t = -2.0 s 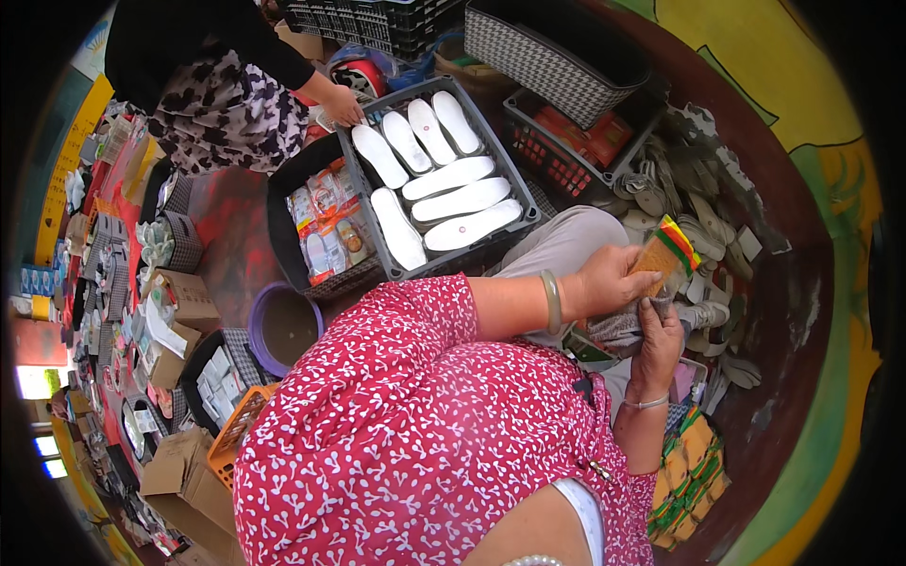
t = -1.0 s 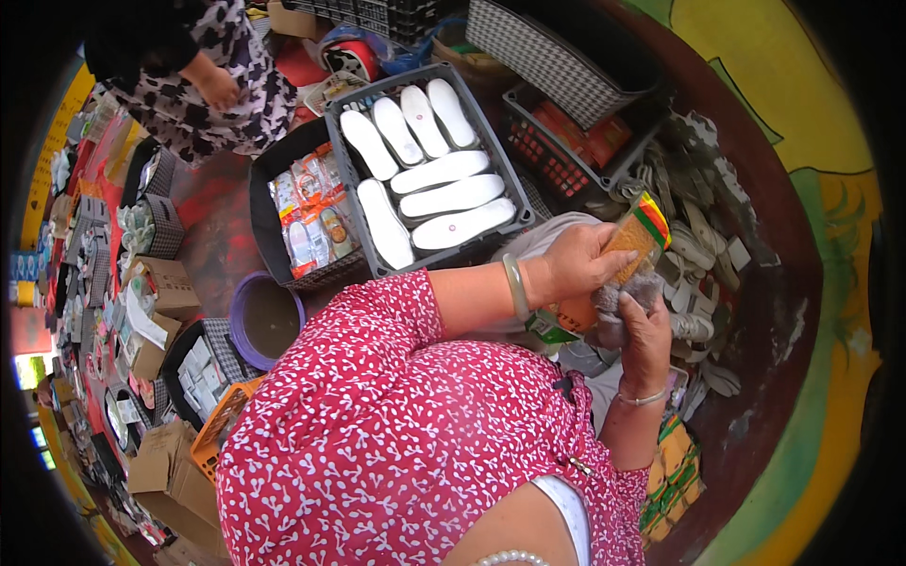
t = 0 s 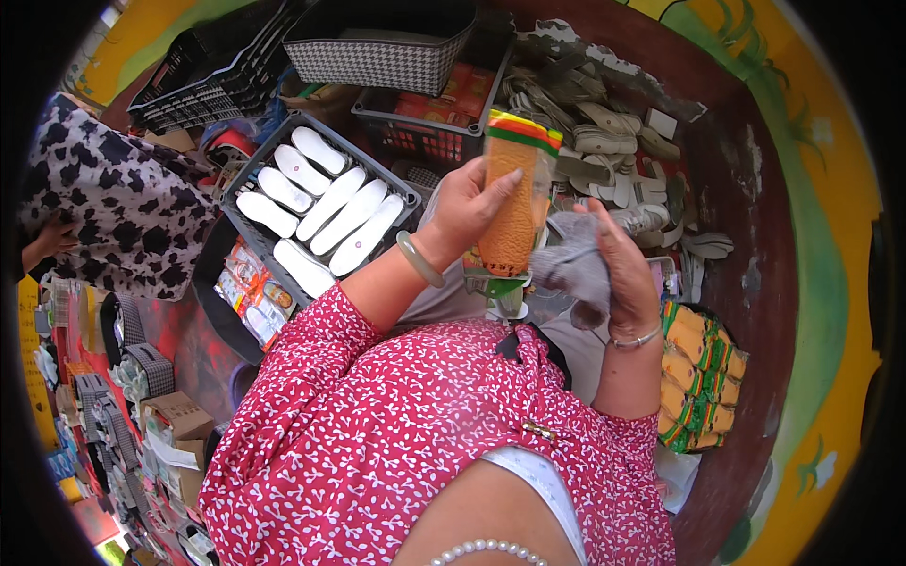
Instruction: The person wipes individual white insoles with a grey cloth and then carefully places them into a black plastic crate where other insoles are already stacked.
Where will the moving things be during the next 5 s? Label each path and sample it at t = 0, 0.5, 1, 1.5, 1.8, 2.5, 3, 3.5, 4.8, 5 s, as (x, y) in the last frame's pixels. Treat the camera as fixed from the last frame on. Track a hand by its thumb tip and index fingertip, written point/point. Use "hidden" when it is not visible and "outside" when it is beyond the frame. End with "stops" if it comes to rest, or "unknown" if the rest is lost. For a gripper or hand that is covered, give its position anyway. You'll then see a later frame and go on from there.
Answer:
packaged orange insole: (512, 205) (518, 201) (501, 195) (486, 198) (490, 202) (496, 204) (487, 196) (523, 203) (488, 179) (484, 182)
grey cloth: (573, 266) (528, 299) (539, 281) (504, 267) (509, 264) (513, 266) (507, 265) (538, 279) (209, 206) (202, 209)
left hand: (514, 175)/(522, 172) (513, 167)/(521, 163) (497, 161)/(512, 162) (318, 198)/(316, 202) (316, 194)/(315, 199) (316, 205)/(317, 208) (389, 235)/(382, 248) (412, 251)/(405, 262) (217, 217)/(204, 204) (203, 222)/(193, 210)
right hand: (603, 223)/(587, 204) (527, 257)/(516, 249) (535, 228)/(525, 218) (499, 212)/(485, 216) (500, 214)/(487, 222) (508, 217)/(491, 226) (502, 211)/(487, 211) (538, 225)/(518, 221) (495, 194)/(474, 197) (491, 197)/(475, 205)

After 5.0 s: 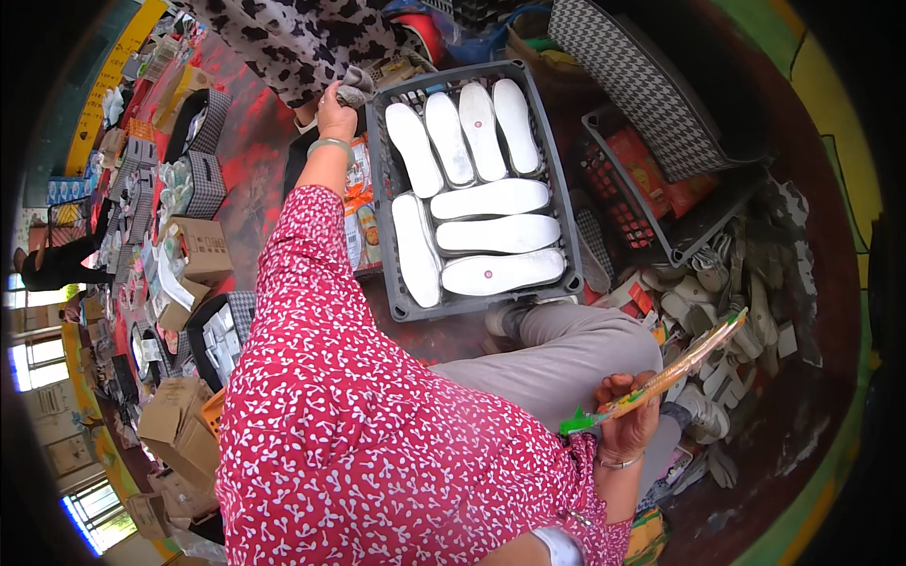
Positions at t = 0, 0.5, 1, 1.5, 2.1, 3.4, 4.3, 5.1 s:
packaged orange insole: (662, 376) (661, 377) (662, 373) (677, 448) (655, 479) (654, 424) (657, 436) (662, 429)
grey cloth: (353, 89) (367, 109) (413, 169) (598, 424) hidden (604, 282) (601, 280) (556, 287)
left hand: (346, 104)/(342, 83) (359, 132)/(363, 106) (393, 184)/(401, 161) (591, 410)/(622, 416) (644, 466)/(661, 453) (592, 277)/(600, 271) (583, 282)/(591, 272) (545, 279)/(560, 277)
right hand: (655, 400)/(637, 383) (651, 401)/(633, 383) (658, 400)/(649, 364) (665, 467)/(674, 435) (647, 498)/(657, 467) (650, 446)/(650, 414) (651, 457)/(655, 428) (654, 451)/(657, 425)

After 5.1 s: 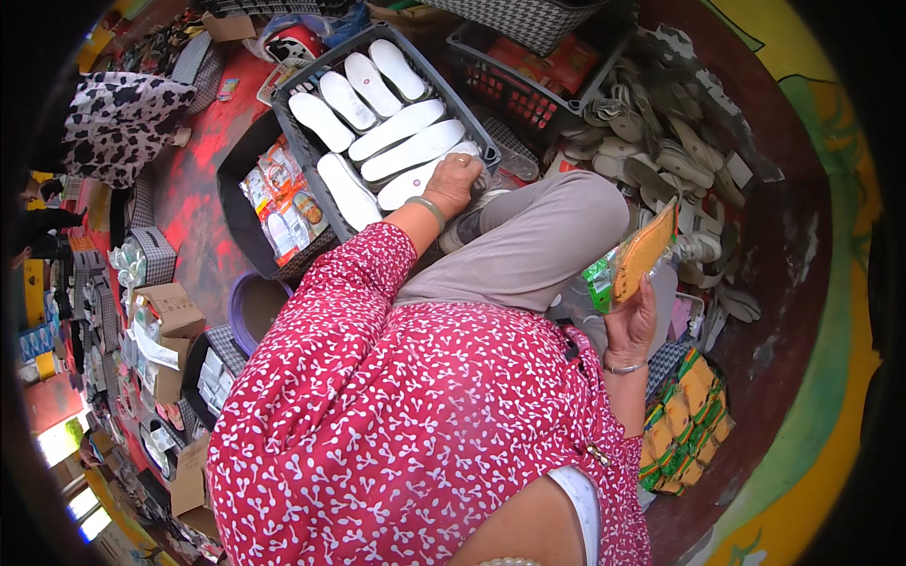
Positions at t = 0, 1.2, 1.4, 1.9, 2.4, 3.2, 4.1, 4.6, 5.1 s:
packaged orange insole: (640, 255) (625, 250) (627, 248) (636, 255) (648, 266) (658, 245) (667, 289) (664, 311) (657, 306)
grey cloth: (478, 181) (305, 151) (326, 181) (386, 178) (453, 211) hidden hidden hidden hidden
left hand: (465, 179)/(478, 171) (322, 182)/(321, 180) (341, 217)/(338, 217) (370, 192)/(383, 178) (430, 229)/(444, 215) (634, 233)/(650, 235) (642, 290)/(651, 269) (628, 307)/(638, 293) (622, 302)/(631, 293)
right hand: (644, 279)/(633, 256) (644, 272)/(631, 249) (642, 270)/(628, 247) (642, 273)/(631, 250) (650, 283)/(642, 257) (657, 274)/(650, 243) (666, 307)/(664, 291) (693, 301)/(692, 296) (690, 306)/(692, 305)

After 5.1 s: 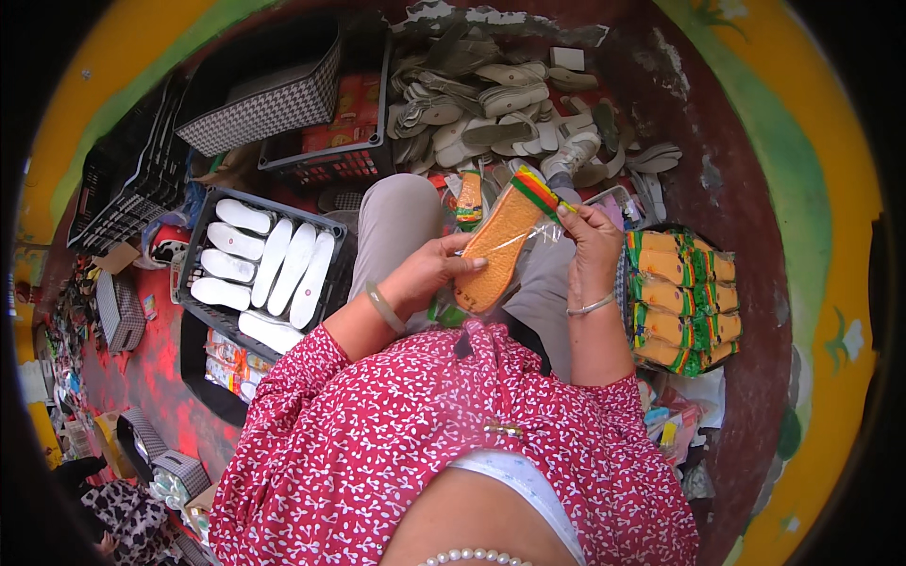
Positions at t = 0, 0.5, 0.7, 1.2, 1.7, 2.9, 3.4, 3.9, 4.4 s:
packaged orange insole: (500, 243) (518, 237) (551, 270) (710, 292) (676, 301) (660, 296) (668, 299) stops
grey cloth: hidden hidden hidden (490, 291) (481, 285) (485, 286) (486, 288) (515, 259) (522, 264)
left hand: (486, 262)/(498, 246) (494, 244)/(501, 250) (511, 263)/(520, 267) (503, 257)/(509, 271) (495, 251)/(504, 265) (490, 254)/(498, 265) (497, 259)/(506, 269) (484, 221)/(493, 210) (486, 204)/(468, 201)
right hand: (562, 209)/(566, 206) (578, 266)/(585, 226) (557, 295)/(550, 265) (694, 308)/(699, 301) (683, 314)/(683, 312) (653, 290)/(684, 295) (669, 291)/(695, 291) (533, 258)/(530, 245) (541, 260)/(532, 248)

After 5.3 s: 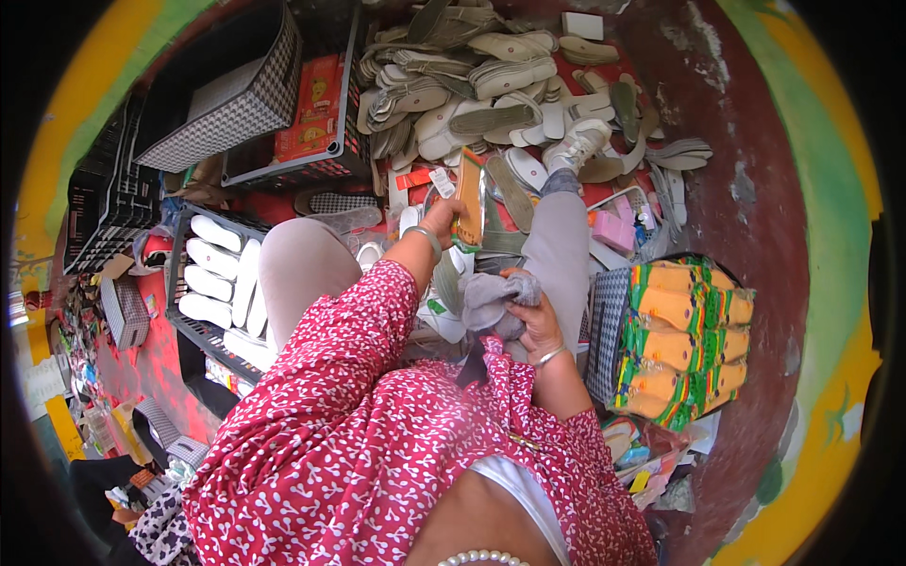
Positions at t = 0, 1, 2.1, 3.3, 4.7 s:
grey cloth: (495, 300) (409, 281) (490, 282) (441, 330) (436, 337)
packaged orange insole: (469, 200) (408, 336) (400, 385) (382, 377) (382, 380)
left hand: (468, 202)/(476, 199) (396, 272)/(441, 255) (408, 363)/(453, 326) (394, 311)/(408, 316) (396, 312)/(400, 304)
right hand: (505, 310)/(506, 278) (418, 347)/(407, 309) (505, 256)/(508, 250) (428, 329)/(426, 304) (419, 340)/(419, 308)

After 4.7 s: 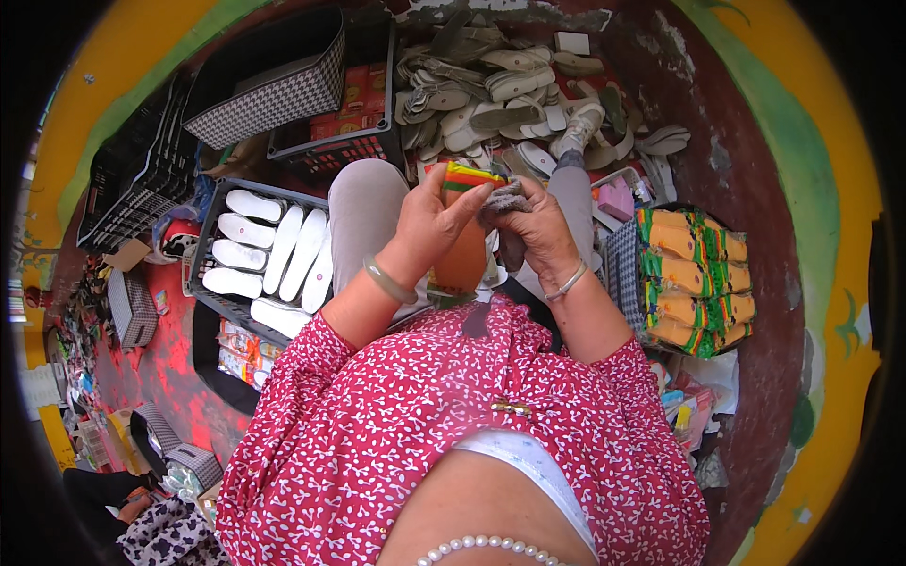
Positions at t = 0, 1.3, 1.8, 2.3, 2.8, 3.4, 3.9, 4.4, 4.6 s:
grey cloth: (504, 212) (487, 206) (495, 219) (511, 238) (480, 188) (477, 231) (509, 228) (532, 248) (549, 238)
packaged orange insole: (462, 243) (465, 235) (454, 213) (387, 167) (460, 218) (423, 171) (432, 178) (499, 245) (509, 243)
left hand: (476, 183)/(473, 188) (461, 159)/(456, 163) (437, 139)/(440, 145) (323, 107)/(340, 110) (442, 135)/(450, 140) (360, 111)/(381, 117) (360, 126)/(369, 121) (499, 260)/(498, 229) (502, 258)/(493, 240)
right hand: (490, 215)/(490, 189) (474, 211)/(468, 191) (479, 223)/(473, 209) (509, 225)/(500, 214) (464, 191)/(460, 173) (465, 236)/(457, 221) (498, 234)/(494, 221) (539, 253)/(539, 246) (560, 241)/(556, 234)

